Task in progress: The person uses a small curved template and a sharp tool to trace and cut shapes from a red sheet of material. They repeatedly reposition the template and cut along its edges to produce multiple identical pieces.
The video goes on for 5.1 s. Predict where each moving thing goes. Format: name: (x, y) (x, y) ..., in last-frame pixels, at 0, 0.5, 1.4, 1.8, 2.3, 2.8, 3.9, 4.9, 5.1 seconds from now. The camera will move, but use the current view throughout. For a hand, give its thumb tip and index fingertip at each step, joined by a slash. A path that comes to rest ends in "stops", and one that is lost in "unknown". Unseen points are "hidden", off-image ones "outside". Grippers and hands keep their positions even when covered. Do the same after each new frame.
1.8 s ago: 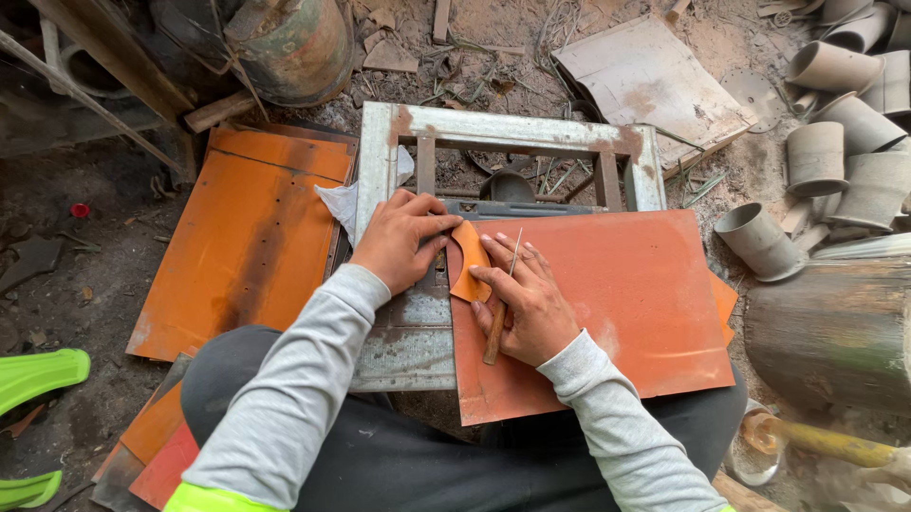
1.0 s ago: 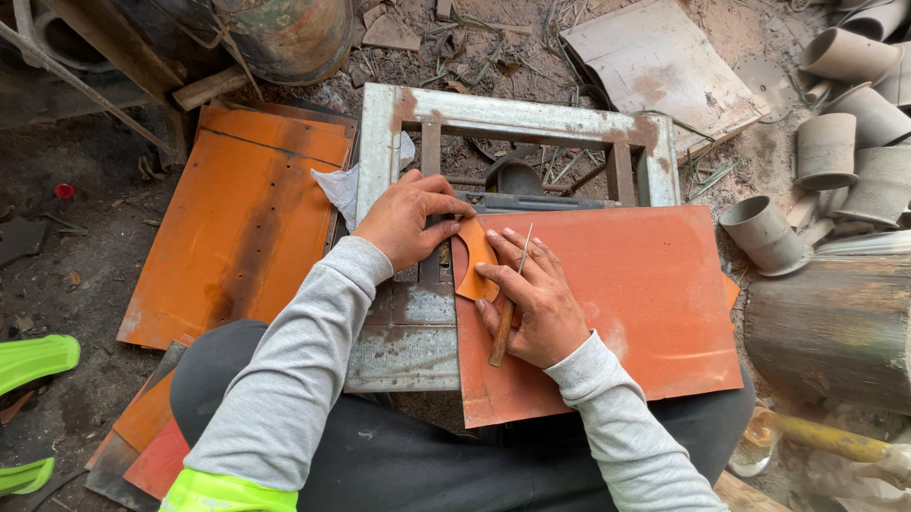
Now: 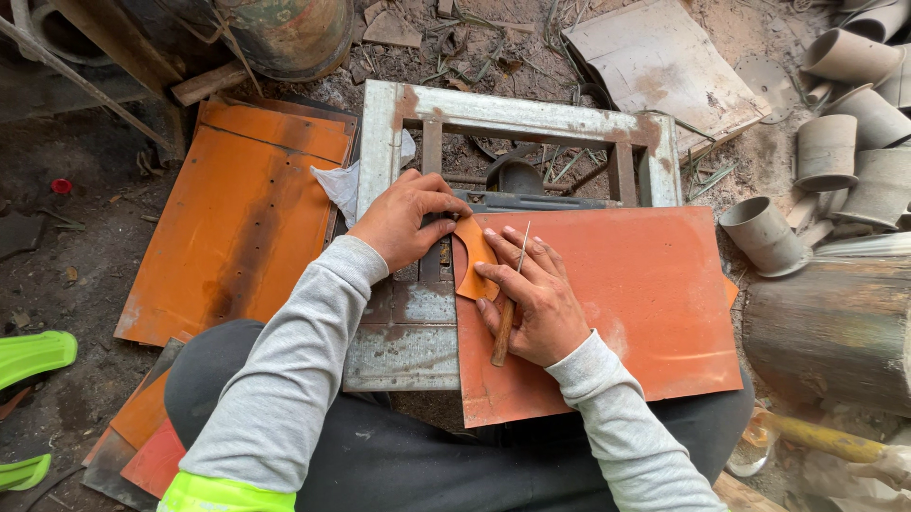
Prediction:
wooden-handled awl: (508, 311) (509, 311) (508, 311) (508, 311) (509, 310) (545, 237) (547, 237) (553, 364) (540, 349)
left hand: (453, 227)/(466, 213) (455, 224)/(464, 214) (455, 225)/(464, 215) (456, 223)/(466, 215) (468, 276)/(473, 248) (477, 291)/(471, 249) (483, 294)/(475, 246) (475, 280)/(478, 268) (473, 277)/(480, 267)
right hand: (481, 304)/(479, 268) (481, 304)/(479, 268) (479, 303)/(476, 269) (480, 301)/(478, 269) (482, 305)/(483, 271) (520, 224)/(507, 219) (516, 218)/(498, 221) (528, 338)/(510, 328) (510, 324)/(494, 316)

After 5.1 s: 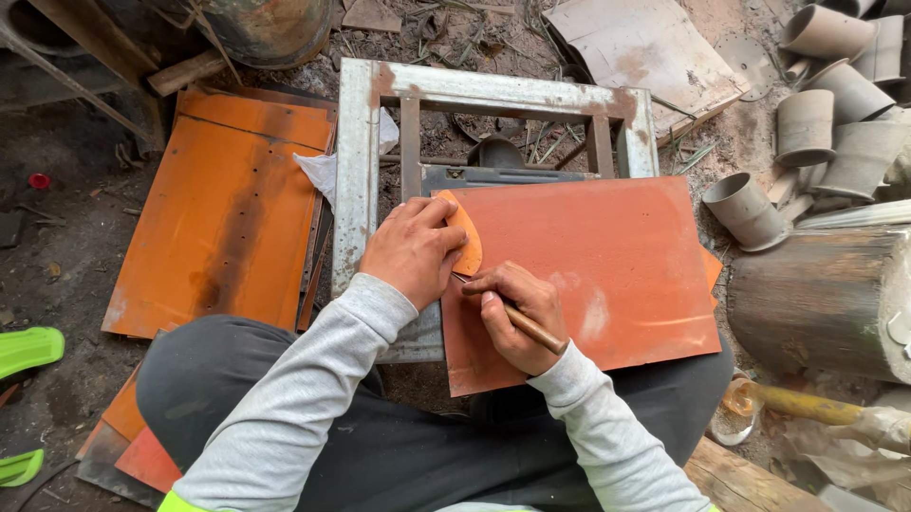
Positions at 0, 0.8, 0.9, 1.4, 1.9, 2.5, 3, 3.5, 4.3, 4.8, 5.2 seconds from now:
small curved orange template: (464, 235) (462, 232) (447, 212) (437, 206) (438, 204) (456, 226) (444, 221) (451, 237) (441, 283) (455, 247) (476, 258)
wooden-handled awl: (518, 319) (585, 296) (590, 266) (458, 115) (455, 115) (538, 138) (472, 181) (453, 186) (579, 239) (561, 272) (493, 303)
large red sheet: (576, 282) (576, 282) (576, 282) (576, 282) (576, 282) (576, 282) (576, 282) (576, 282) (576, 282) (557, 306) (556, 302)
left hand: (453, 252)/(459, 242) (442, 260)/(457, 234) (454, 258)/(460, 235) (469, 260)/(465, 231) (470, 256)/(464, 233) (452, 253)/(439, 198) (457, 257)/(425, 188) (463, 267)/(417, 186) (419, 297)/(437, 253) (436, 267)/(429, 261) (428, 229)/(439, 214)
right hand: (488, 295)/(472, 288) (548, 273)/(536, 268) (547, 249)/(540, 239) (424, 141)/(437, 159) (425, 143)/(442, 163) (496, 160)/(502, 173) (444, 209)/(446, 214) (431, 196)/(440, 192) (539, 229)/(525, 227) (534, 242)/(520, 238) (467, 318)/(487, 265)

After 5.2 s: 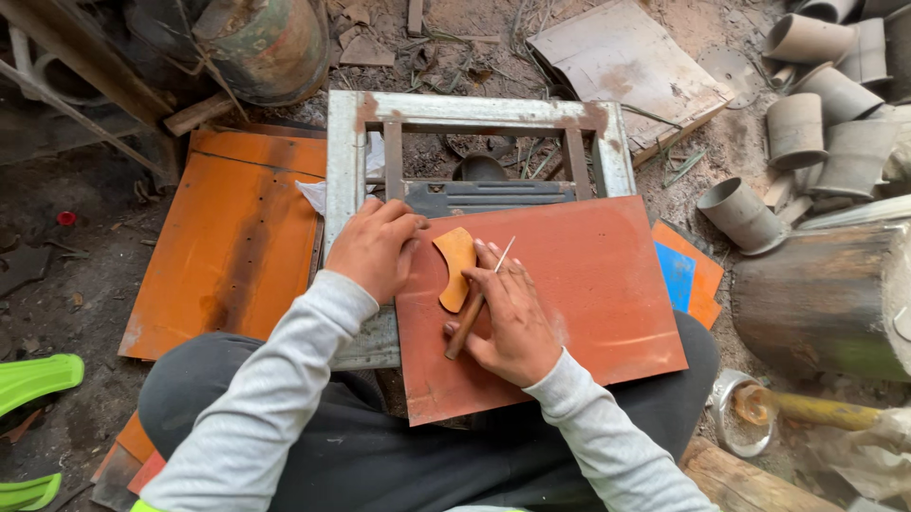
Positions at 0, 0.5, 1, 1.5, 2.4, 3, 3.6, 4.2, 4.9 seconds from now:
wooden-handled awl: (474, 309) (462, 298) (461, 302) (459, 301) (461, 298) (460, 299) (458, 301) (478, 297) (522, 214)
left hand: (412, 241)/(423, 227) (423, 227)/(443, 217) (427, 228)/(443, 216) (429, 231)/(441, 218) (428, 231)/(440, 218) (429, 232)/(439, 220) (428, 232)/(438, 219) (449, 285)/(450, 253) (452, 296)/(447, 249)
right hand: (451, 324)/(467, 272) (447, 304)/(454, 263) (449, 305)/(450, 264) (450, 307)/(449, 265) (444, 309)/(451, 267) (444, 307)/(451, 267) (449, 310)/(452, 270) (478, 292)/(470, 254) (484, 210)/(474, 214)

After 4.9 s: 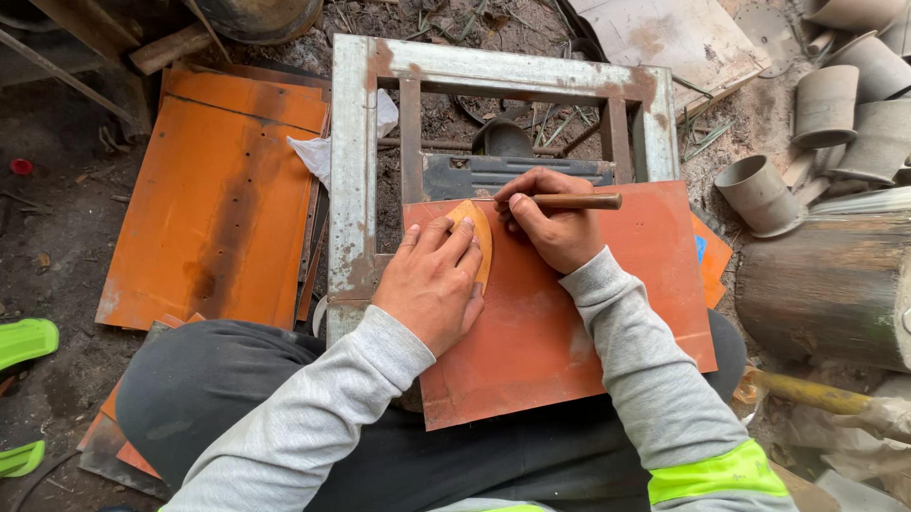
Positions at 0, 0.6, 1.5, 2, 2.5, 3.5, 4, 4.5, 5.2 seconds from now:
small curved orange template: (477, 242) (483, 246) (481, 252) (482, 250) (466, 231) (463, 226) (468, 245) stops
wooden-handled awl: (561, 202) (551, 236) (535, 368) (532, 372) (590, 250) (521, 111) (502, 204) (484, 198) (580, 270)
left hand: (477, 292)/(473, 238) (480, 294)/(475, 243) (473, 281)/(482, 262) (472, 282)/(481, 261) (474, 283)/(481, 254) (474, 276)/(477, 256) (474, 292)/(447, 214) (474, 288)/(436, 208) (473, 286)/(458, 232)
right hand: (516, 195)/(505, 198) (517, 214)/(504, 213) (502, 339)/(491, 325) (505, 338)/(497, 325) (534, 243)/(529, 244) (499, 140)/(512, 147) (473, 235)/(472, 230) (463, 233)/(466, 231) (536, 252)/(521, 246)

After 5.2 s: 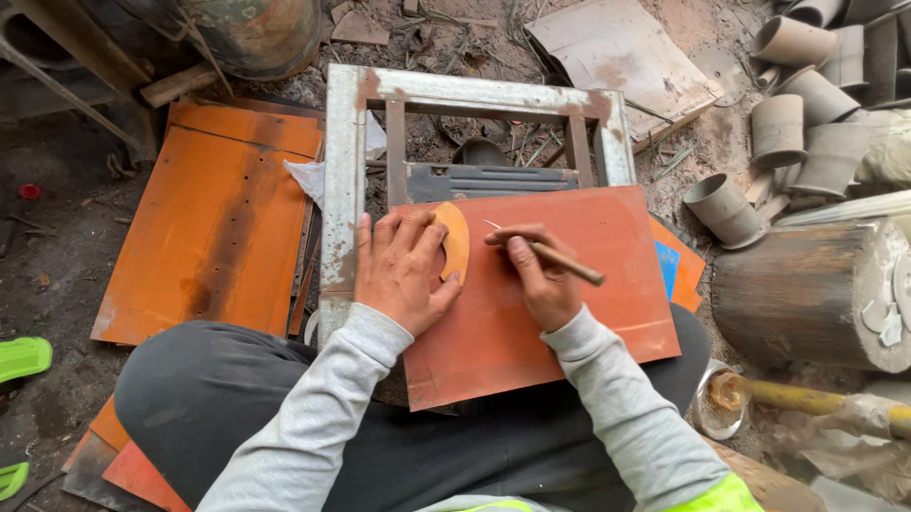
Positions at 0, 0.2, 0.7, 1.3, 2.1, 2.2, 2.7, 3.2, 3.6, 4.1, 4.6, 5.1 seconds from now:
small curved orange template: (454, 242) (449, 249) (447, 245) (488, 251) stops
wooden-handled awl: (551, 256) (549, 271) (576, 283) (516, 307) (518, 310) (517, 309) (519, 311) (519, 311) (519, 310) (518, 312) (516, 309) (573, 237)
left hand: (455, 276)/(439, 226) (459, 290)/(436, 242) (422, 275)/(422, 254) (447, 206)/(464, 202) (468, 217)/(475, 211) (469, 217)/(475, 210) (463, 207)/(474, 204) (468, 218)/(474, 212) (467, 220)/(473, 213) (468, 219)/(474, 212) (460, 248)/(479, 215) (478, 288)/(478, 248)
right hand: (511, 241)/(497, 236) (511, 251)/(496, 245) (548, 252)/(530, 252) (489, 294)/(500, 253) (489, 292)/(493, 261) (488, 292)/(492, 261) (491, 293)/(492, 263) (490, 295)/(492, 265) (490, 294)/(492, 264) (488, 296)/(490, 265) (490, 293)/(492, 262) (551, 202)/(526, 206)

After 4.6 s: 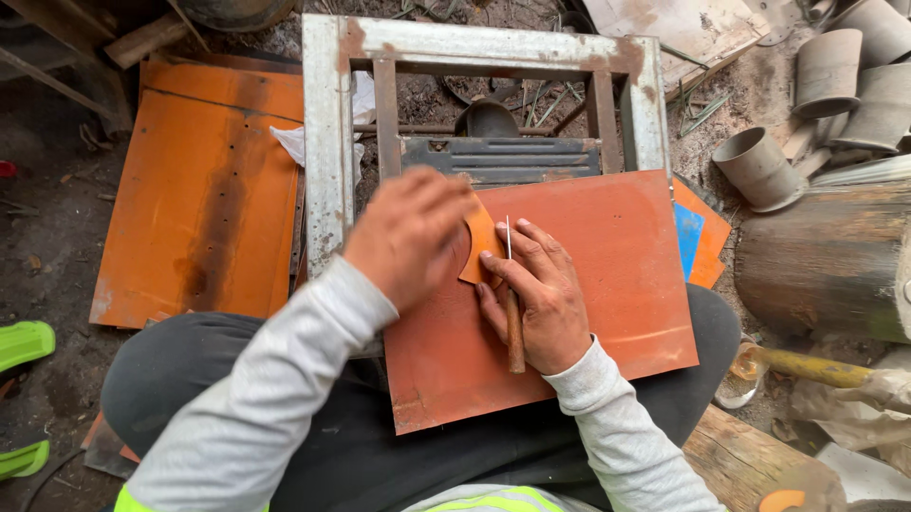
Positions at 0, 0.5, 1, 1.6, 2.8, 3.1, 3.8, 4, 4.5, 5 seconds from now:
small curved orange template: (481, 239) (479, 239) (480, 234) (482, 236) (481, 238) (462, 221) (453, 206) (453, 211) (460, 229) (465, 240)
wooden-handled awl: (512, 306) (578, 224) (553, 220) (562, 240) (580, 337) (602, 207) (471, 113) (543, 94) (501, 200) (496, 180)
left hand: (450, 238)/(470, 200) (471, 280)/(471, 235) (476, 280)/(473, 231) (475, 278)/(471, 232) (461, 262)/(479, 247) (478, 272)/(479, 254) (478, 268)/(474, 249) (477, 264)/(478, 242) (471, 279)/(443, 193) (479, 278)/(431, 184)
right hand: (484, 286)/(485, 254) (552, 184)/(524, 188) (512, 199)/(497, 194) (525, 224)/(505, 225) (542, 301)/(531, 297) (535, 211)/(529, 206) (443, 151)/(451, 162) (503, 130)/(504, 144) (469, 236)/(467, 235) (468, 208)/(467, 205)

